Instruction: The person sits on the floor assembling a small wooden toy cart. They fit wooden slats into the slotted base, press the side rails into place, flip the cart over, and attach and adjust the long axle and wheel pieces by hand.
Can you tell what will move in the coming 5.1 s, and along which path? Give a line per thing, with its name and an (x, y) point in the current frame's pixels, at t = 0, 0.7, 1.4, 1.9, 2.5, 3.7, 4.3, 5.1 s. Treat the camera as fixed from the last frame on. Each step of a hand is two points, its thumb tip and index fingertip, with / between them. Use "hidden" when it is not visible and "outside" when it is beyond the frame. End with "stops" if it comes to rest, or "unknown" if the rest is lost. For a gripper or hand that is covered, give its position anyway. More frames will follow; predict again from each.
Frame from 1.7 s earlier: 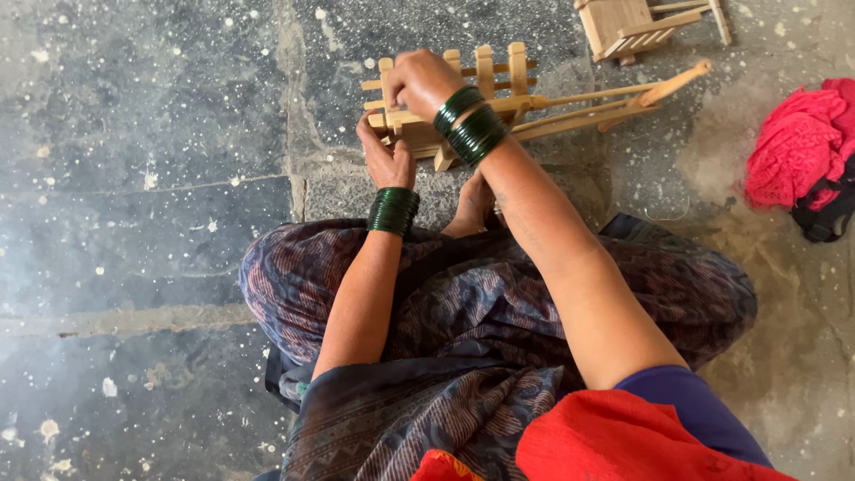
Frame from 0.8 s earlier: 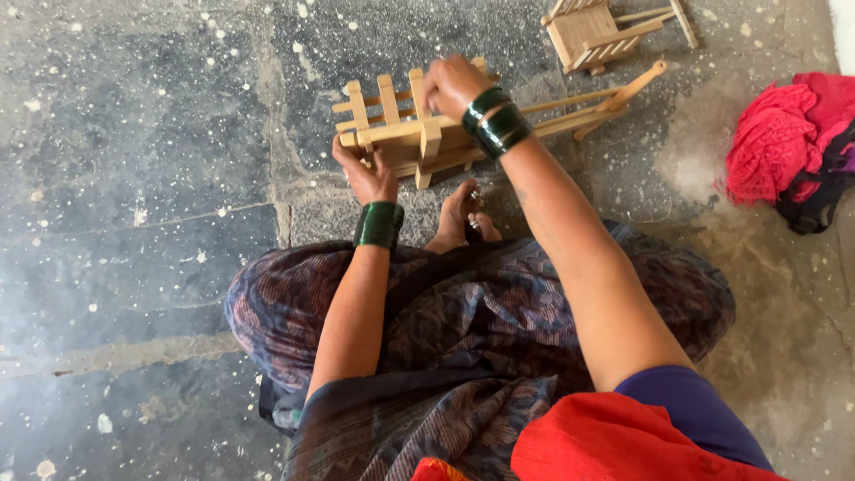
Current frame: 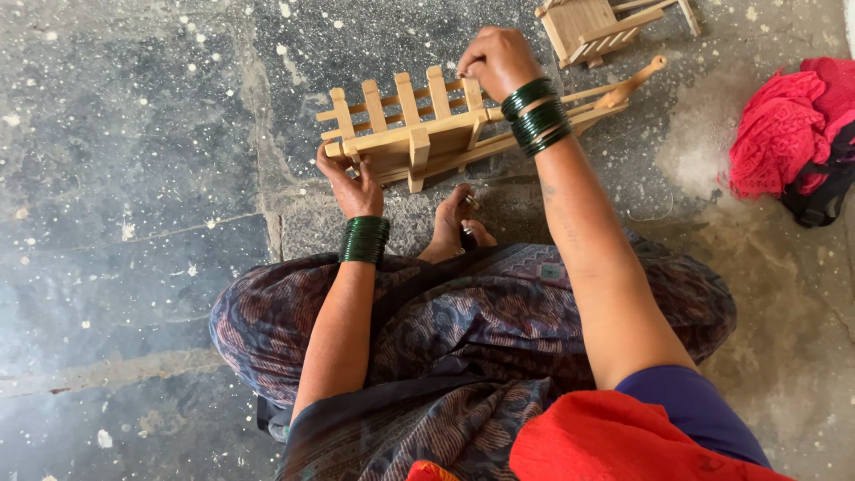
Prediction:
large wooden toy cart: (425, 136) (423, 135) (423, 132) (429, 127) (441, 111) (424, 133) (422, 135) (396, 123)
left hand: (363, 161)/(327, 140) (360, 160)/(324, 138) (359, 158)/(323, 136) (364, 146)/(321, 124) (440, 169)/(392, 134) (367, 198)/(335, 177) (366, 161)/(353, 161) (342, 131)/(343, 149)
right hand: (461, 62)/(460, 69) (472, 96)/(471, 98) (492, 110)/(490, 107) (493, 97)/(490, 97) (490, 78)/(491, 77) (495, 110)/(493, 109) (523, 122)/(525, 118) (454, 99)/(453, 93)

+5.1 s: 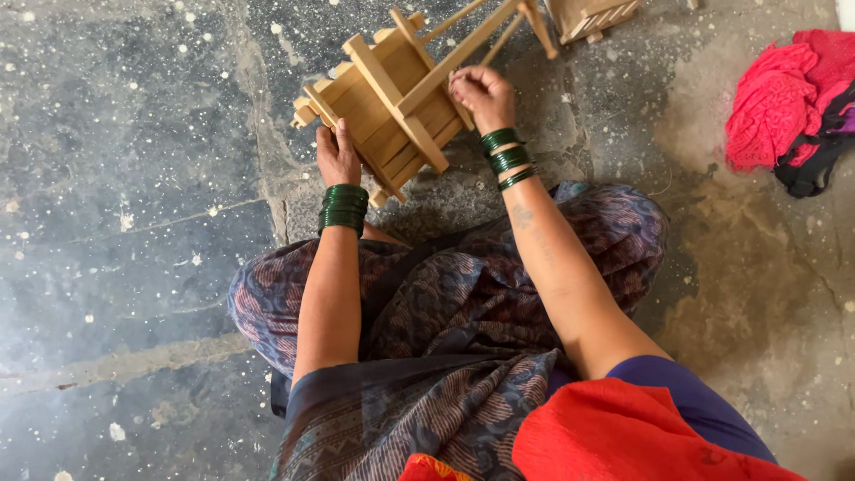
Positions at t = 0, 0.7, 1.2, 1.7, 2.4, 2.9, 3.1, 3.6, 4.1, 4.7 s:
large wooden toy cart: (394, 104) (384, 112) (393, 115) (409, 117) (429, 103) (428, 102) (427, 100) (426, 101) (429, 98) (428, 92)
left hand: (340, 114)/(341, 133) (370, 142)/(320, 126) (364, 137)/(316, 115) (383, 155)/(331, 130) (394, 157)/(347, 111) (387, 156)/(350, 109) (382, 155)/(350, 107) (379, 154)/(348, 110) (386, 151)/(351, 103) (380, 145)/(350, 98)
right hand: (454, 77)/(453, 72) (431, 137)/(428, 135) (431, 158)/(429, 154) (457, 87)/(452, 87) (499, 84)/(496, 79) (503, 89)/(502, 86) (465, 118)/(462, 117) (481, 131)/(478, 130) (401, 235)/(399, 234) (474, 154)/(473, 156)

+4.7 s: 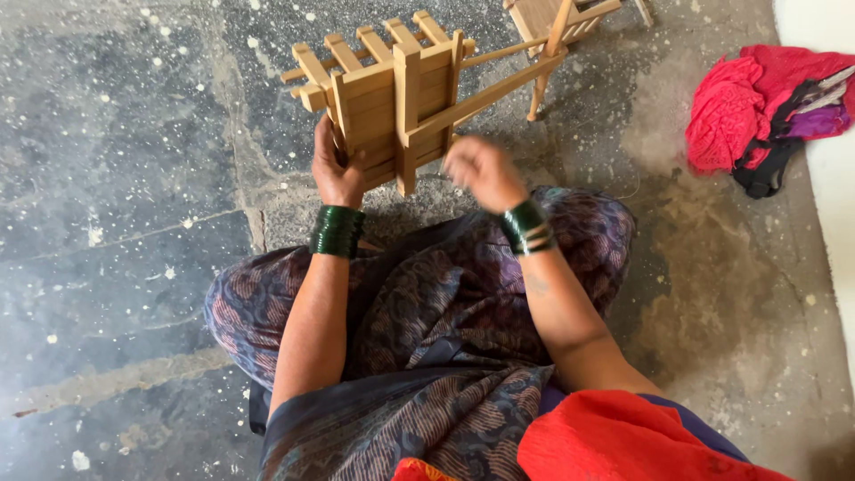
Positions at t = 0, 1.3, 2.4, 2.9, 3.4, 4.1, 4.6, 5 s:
large wooden toy cart: (405, 104) (397, 133) (381, 144) (380, 146) (385, 144) (394, 138) (403, 141) (406, 134)
left hand: (359, 157)/(328, 110) (340, 172)/(335, 160) (333, 173)/(330, 160) (332, 176)/(330, 160) (332, 173)/(331, 156) (339, 171)/(337, 155) (343, 174)/(346, 160) (349, 171)/(350, 156)
right hand: (451, 163)/(451, 165) (445, 153)/(445, 148) (481, 101)/(475, 97) (512, 84)/(506, 87) (511, 90)/(508, 88) (455, 103)/(450, 107) (445, 100)/(443, 105) (444, 95)/(443, 97)

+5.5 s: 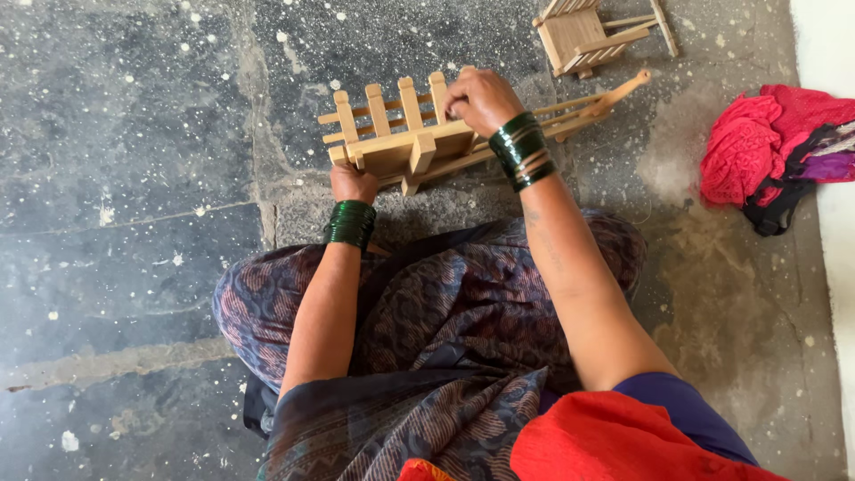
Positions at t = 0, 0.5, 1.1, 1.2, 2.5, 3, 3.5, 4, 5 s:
left hand: (365, 169)/(367, 152) (365, 168)/(368, 151) (366, 168)/(367, 151) (367, 166)/(368, 149) (382, 162)/(383, 150) stops
right hand: (449, 105)/(444, 113) (442, 116)/(440, 122) (392, 135)/(388, 142) (390, 136)/(392, 144) (391, 91)/(391, 99) (401, 99)/(385, 109) (386, 92)/(376, 84) (380, 73)/(378, 85) (408, 74)/(405, 81)

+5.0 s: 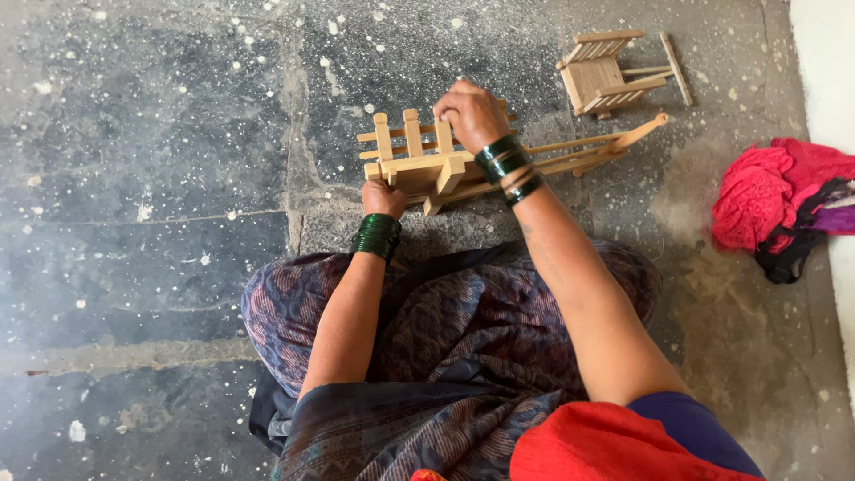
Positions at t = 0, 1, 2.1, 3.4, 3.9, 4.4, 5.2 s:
large wooden toy cart: (452, 163) (435, 168) (425, 171) (421, 149) (415, 152) (407, 154) (389, 148)
left hand: (397, 186)/(398, 179) (377, 188)/(381, 172) (377, 188)/(373, 172) (399, 166)/(376, 148) (378, 163)/(321, 128) (376, 140)/(342, 116) (383, 158)/(304, 110)
right hand: (437, 104)/(434, 110) (510, 146)/(507, 145) (579, 153)/(589, 143) (669, 93)/(691, 82) unknown

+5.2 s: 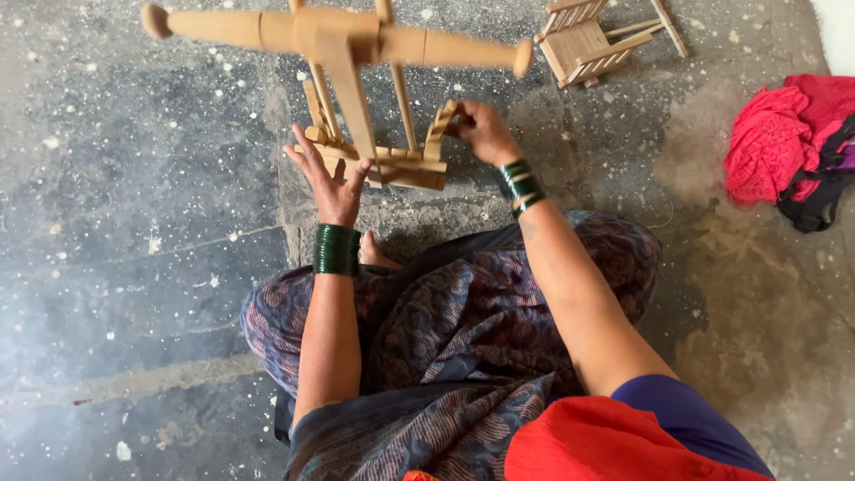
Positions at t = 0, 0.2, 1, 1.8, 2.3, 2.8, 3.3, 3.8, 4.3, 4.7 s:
large wooden toy cart: (377, 150) (378, 152) (364, 158) (394, 172) (410, 180) (412, 182) (409, 172) stops
left hand: (371, 161)/(290, 125) (386, 162)/(323, 122) (345, 165)/(309, 136) (358, 160)/(338, 132) (387, 162)/(377, 132) (382, 158)/(389, 145) (388, 167)/(380, 146) (389, 169)/(373, 129) (382, 168)/(366, 130) (389, 169)/(374, 136)
right hand: (436, 123)/(431, 118) (443, 144)/(441, 130) (407, 209)/(406, 203) (450, 213)/(448, 212) (360, 128)/(330, 117) (362, 167)/(359, 177) (338, 141)/(340, 151) (433, 87)/(409, 91) (346, 72)/(344, 66) (348, 90)/(362, 97)

